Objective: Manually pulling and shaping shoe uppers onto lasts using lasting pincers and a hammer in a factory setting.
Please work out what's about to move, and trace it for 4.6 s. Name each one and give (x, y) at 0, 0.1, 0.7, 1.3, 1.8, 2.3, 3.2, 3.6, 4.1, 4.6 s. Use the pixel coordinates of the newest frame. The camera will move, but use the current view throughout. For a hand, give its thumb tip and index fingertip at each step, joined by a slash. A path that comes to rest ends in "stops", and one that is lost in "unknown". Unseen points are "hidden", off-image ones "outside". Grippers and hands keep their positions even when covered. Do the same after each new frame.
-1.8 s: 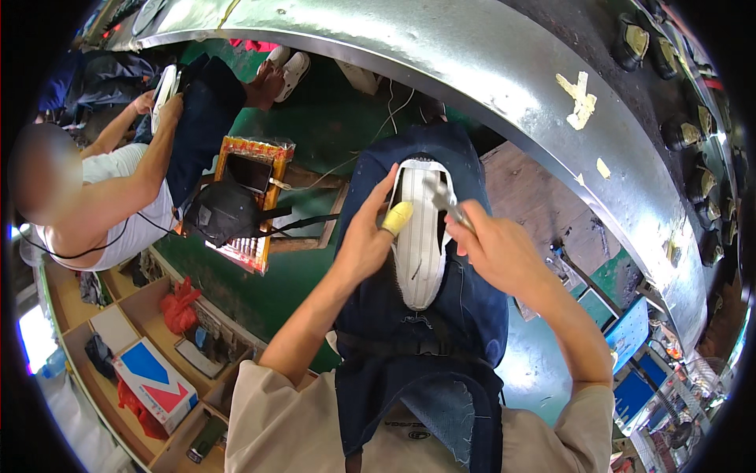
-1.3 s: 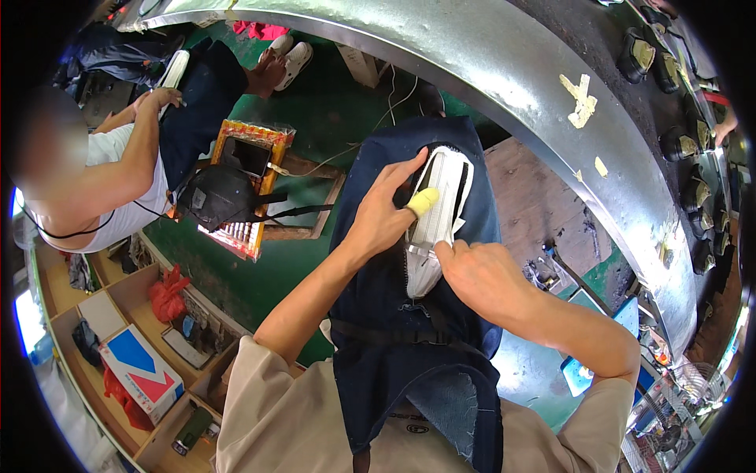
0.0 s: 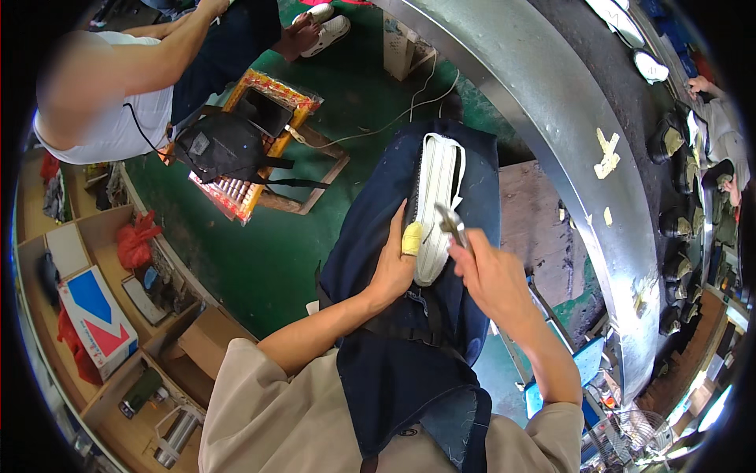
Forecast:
metal lasting pincers: (451, 225) (443, 219) (479, 217) (440, 192) (425, 162) (435, 164) (471, 173) (521, 187) (447, 222) (448, 231)
black shoe on last, loose white lining: (435, 208) (434, 208) (444, 219) (428, 217) (422, 219) (428, 218) (358, 214) (391, 215) (442, 215) (446, 223)
left hand: (412, 239)/(402, 201) (415, 245)/(400, 202) (413, 213)/(416, 198) (414, 188)/(410, 152) (411, 196)/(404, 158) (436, 215)/(414, 158) (280, 193)/(289, 172) (395, 140)/(404, 142) (423, 181)/(426, 164) (423, 206)/(430, 177)
right hand: (450, 253)/(462, 252) (444, 233)/(461, 231) (477, 237)/(488, 241) (443, 209)/(454, 215) (429, 181)/(444, 174) (434, 184)/(449, 182) (462, 185)/(461, 194) (510, 204)/(504, 203) (455, 247)/(450, 241) (458, 259)/(474, 254)

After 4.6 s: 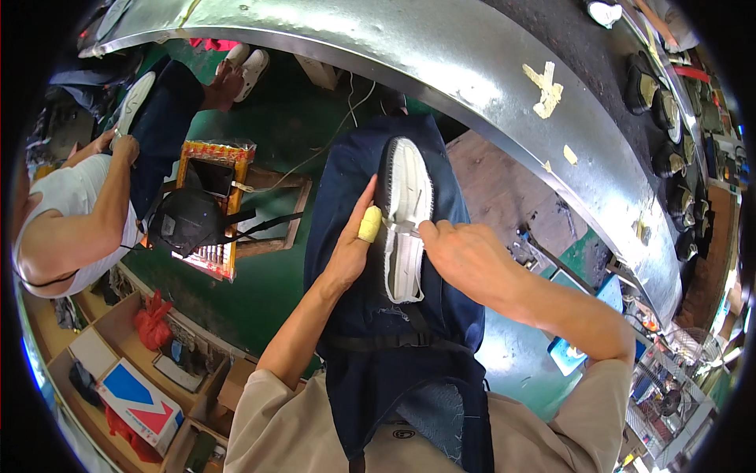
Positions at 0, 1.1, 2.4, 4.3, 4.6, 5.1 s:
metal lasting pincers: (406, 228) (436, 299) (457, 236) (585, 142) stops
black shoe on last, loose white lining: (405, 219) (446, 226) (444, 226) (566, 163) (643, 125) (652, 124)
left hand: (375, 212)/(375, 180) (429, 252)/(408, 189) (407, 201)/(420, 187) (516, 102)/(537, 117) (525, 94)/(536, 72) (513, 114)/(509, 86)
right hand: (426, 252)/(440, 242) (437, 320)/(455, 310) (456, 257)/(456, 261) (571, 224)/(520, 200) (629, 140)/(632, 145) (682, 165)/(683, 169)

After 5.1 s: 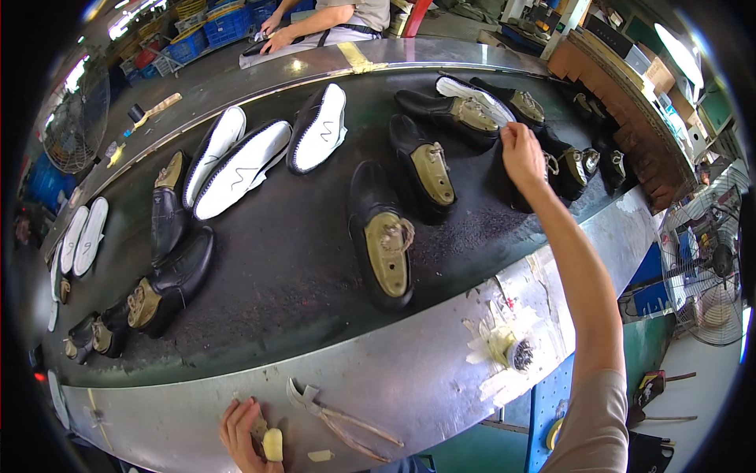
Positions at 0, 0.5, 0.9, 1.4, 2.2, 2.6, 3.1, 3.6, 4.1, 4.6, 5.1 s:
metal lasting pincers: (331, 417) (331, 417) (331, 417) (331, 417) (331, 417) outside outside outside outside outside (357, 457)
black shoe on last with rope loop: (475, 98) (475, 98) (477, 102) (556, 119) outside outside outside outside outside outside outside
left hand: (272, 435)/(252, 409) (273, 448)/(250, 421) (287, 446)/(258, 415) (266, 440)/(242, 409) outside outside/(293, 472) outside outside outside outside outside
right hand: (504, 130)/(510, 127) (521, 125)/(528, 110) (515, 132)/(517, 118) (609, 78)/(608, 68) (357, 372)/(368, 338) outside outside outside outside outside (358, 468)/(355, 457)

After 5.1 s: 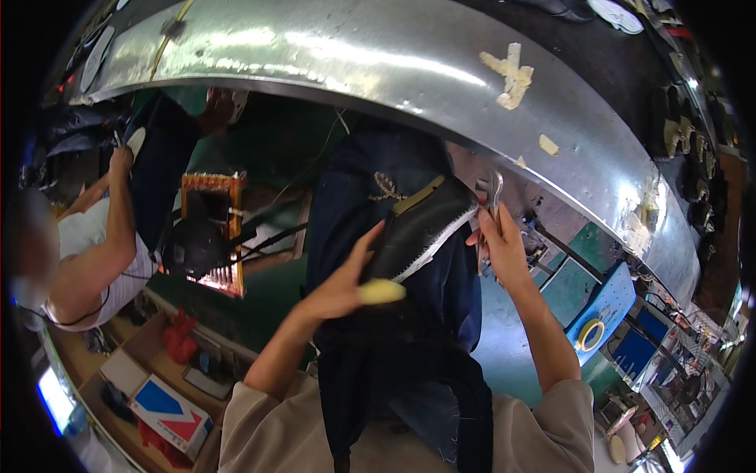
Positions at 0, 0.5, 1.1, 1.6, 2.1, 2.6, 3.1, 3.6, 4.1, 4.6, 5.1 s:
metal lasting pincers: (491, 201) (422, 257) (409, 260) (406, 228) (523, 102) (516, 108) stops
black shoe on last with rope loop: (423, 231) (400, 234) (385, 233) (394, 232) (386, 225) (548, 122) (636, 98) (648, 103) (648, 103) hidden hidden
black loafer on olive last: outside outside outside outside outside outside outside outside (328, 22) (347, 20) (347, 20)
black loafer on olive last: (616, 0) (616, 0) (616, 0) (616, 0) (616, 0) (616, 0) (616, 0) (616, 0) (616, 0) (616, 15) outside
left hand: (380, 265)/(388, 229) (403, 276)/(371, 227) (378, 246)/(381, 238) (388, 248)/(378, 237) (392, 270)/(371, 229) (425, 136)/(432, 77) (241, 67)/(242, 32) (249, 63)/(249, 36) (234, 57)/(218, 41) (245, 79)/(229, 43) (246, 63)/(228, 35)
right hand: (478, 214)/(471, 206) (432, 284)/(449, 276) (408, 276)/(419, 276) (413, 246)/(432, 238) (522, 140)/(538, 126) (617, 166)/(591, 144) (633, 79)/(636, 72) outside/(573, 2) (404, 34)/outside (602, 30)/(629, 32) (659, 50)/(650, 44)

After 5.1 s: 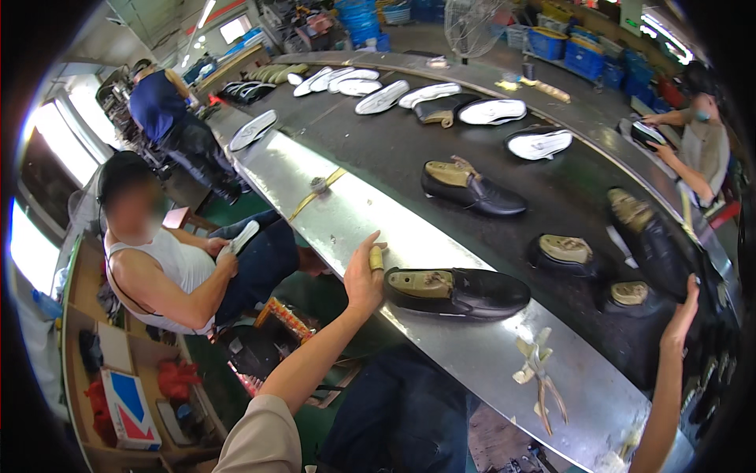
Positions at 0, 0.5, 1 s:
metal lasting pincers: (542, 378) (542, 378) (575, 378)
black loafer on olive last: (647, 242) (414, 437) (399, 417)
left hand: (378, 262)/(376, 233) (410, 400)/(446, 409) (382, 384)/(419, 396)
right hand: (693, 284)/(689, 276) (447, 391)/(463, 374) (576, 389)/(584, 374)

